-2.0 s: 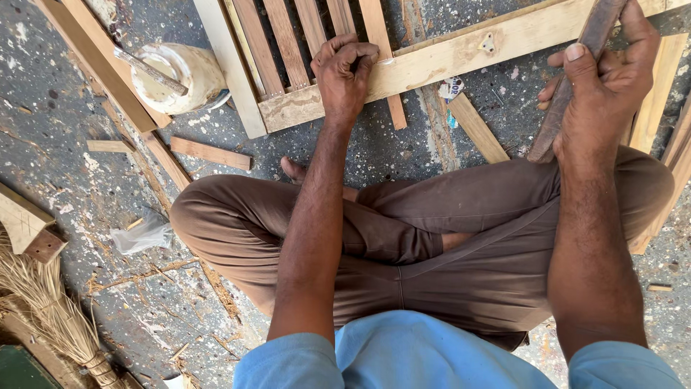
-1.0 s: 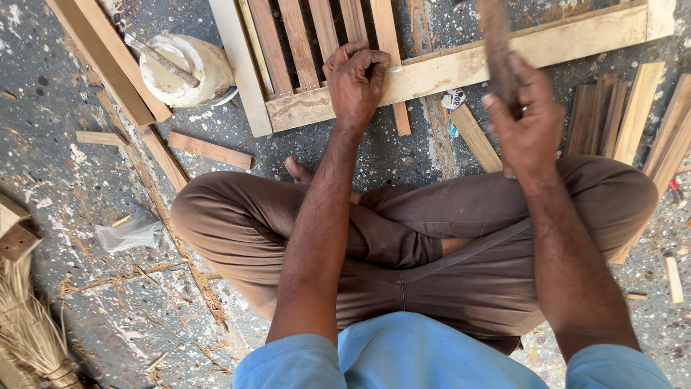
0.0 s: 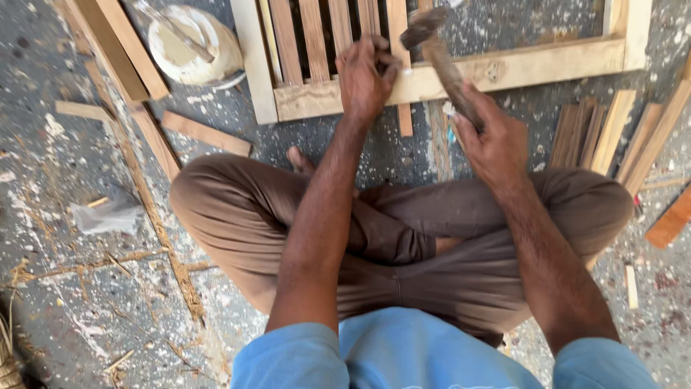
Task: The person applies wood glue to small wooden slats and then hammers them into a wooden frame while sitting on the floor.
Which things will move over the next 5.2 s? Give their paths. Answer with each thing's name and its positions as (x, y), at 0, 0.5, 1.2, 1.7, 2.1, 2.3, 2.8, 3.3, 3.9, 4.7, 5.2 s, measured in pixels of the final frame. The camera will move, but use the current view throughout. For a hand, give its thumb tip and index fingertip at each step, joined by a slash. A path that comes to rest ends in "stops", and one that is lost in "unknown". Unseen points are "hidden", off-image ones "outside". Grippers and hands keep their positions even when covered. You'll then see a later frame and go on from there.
wooden-handled hammer: (448, 73) (442, 71) (452, 62) (436, 89) (437, 85) (465, 60) (440, 82) (470, 60) (458, 75) (463, 57) (440, 85)
left hand: (397, 63)/(387, 45) (389, 32)/outside (399, 38)/outside (400, 37)/outside (403, 39)/outside (403, 38)/(342, 0) (404, 38)/outside (404, 42)/(342, 3) (402, 34)/outside stops
right hand: (454, 122)/(464, 89) (452, 121)/(463, 87) (456, 112)/(466, 82) (452, 122)/(463, 91) (454, 122)/(458, 92) (460, 115)/(476, 82) (457, 125)/(461, 91) (466, 117)/(481, 85) (463, 120)/(476, 85) (463, 117)/(475, 85) (454, 125)/(460, 94)

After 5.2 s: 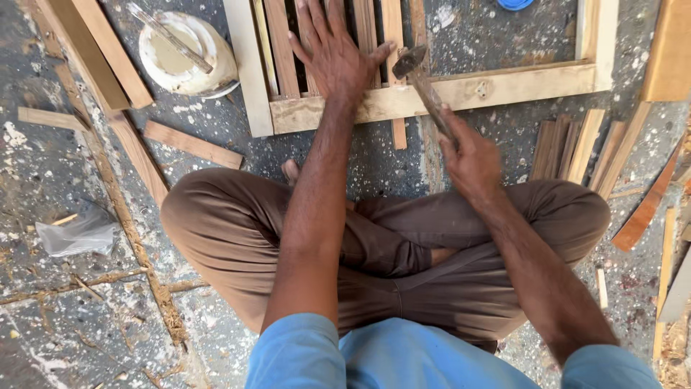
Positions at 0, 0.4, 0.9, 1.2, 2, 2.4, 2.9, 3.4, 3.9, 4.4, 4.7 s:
wooden-handled hammer: (430, 99) (431, 95) (451, 93) (443, 104) (426, 110) (473, 75) (513, 66) (609, 118) (612, 102) (593, 100) (581, 105)
left hand: (390, 48)/outside (388, 50)/(328, 2) (385, 49)/(324, 5) (384, 52)/(323, 6) (381, 51)/(320, 5) (395, 88)/(340, 12) (363, 83)/(338, 21) (466, 114)/(468, 109) (454, 121)/(458, 118) (445, 117)/(444, 114) (441, 113)/(452, 103)
right hand: (443, 137)/(449, 108) (439, 136)/(448, 106) (449, 134)/(459, 110) (448, 137)/(459, 112) (439, 138)/(445, 112) (462, 114)/(487, 84) (495, 107)/(528, 74) (632, 99)/(655, 91) (619, 96)/(640, 81) (599, 95)/(617, 82) (596, 92)/(620, 83)

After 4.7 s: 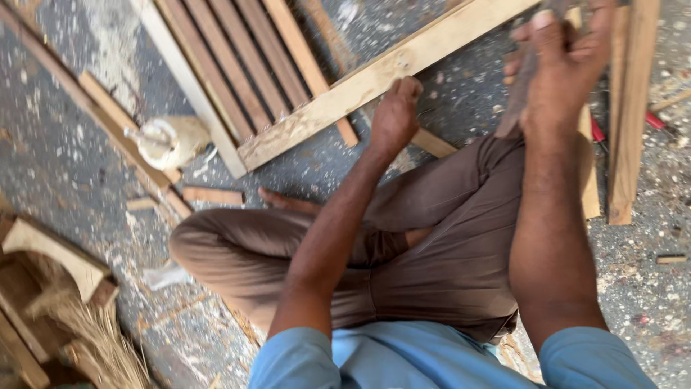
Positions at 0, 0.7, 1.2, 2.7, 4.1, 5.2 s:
wooden-handled hammer: (540, 38) (543, 18) (535, 17) (354, 101) (338, 73) (340, 69)
left hand: (409, 105)/(416, 91) (322, 83)/(321, 79) (329, 85)/(326, 81) (337, 90)/(318, 78) (311, 94)/(292, 81) (309, 89)/(286, 74)
right hand: (542, 18)/outside (537, 32)/outside (529, 38)/outside (378, 127)/(370, 96) (351, 104)/(336, 73) (354, 106)/(341, 72)

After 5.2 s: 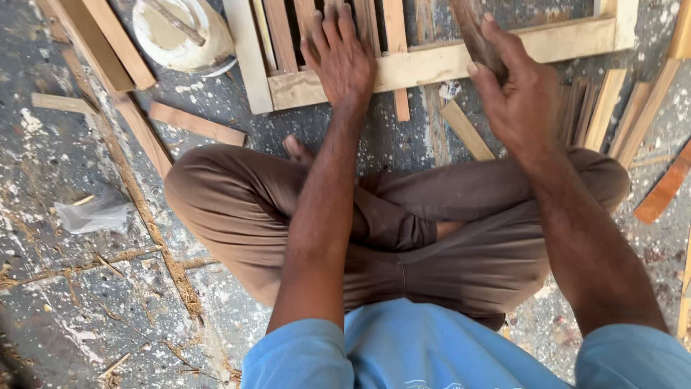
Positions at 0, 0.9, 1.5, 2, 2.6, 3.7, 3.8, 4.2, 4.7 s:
wooden-handled hammer: (475, 35) (447, 54) (447, 64) (446, 51) (442, 66) (437, 75) (442, 54) (454, 34) (495, 42)
left hand: (362, 39)/(343, 9) (368, 36)/(349, 5) (369, 32)/(349, 3) (371, 36)/(348, 8) (368, 31)/(346, 1) (368, 36)/(345, 9) (366, 38)/(343, 11) (363, 33)/(342, 1) (359, 45)/(347, 34)
right hand: (467, 80)/(474, 38) (468, 83)/(468, 45) (467, 95)/(470, 60) (463, 97)/(470, 59) (458, 104)/(461, 66) (460, 110)/(460, 72) (464, 100)/(468, 61) (463, 93)/(464, 58) (482, 56)/(501, 16)

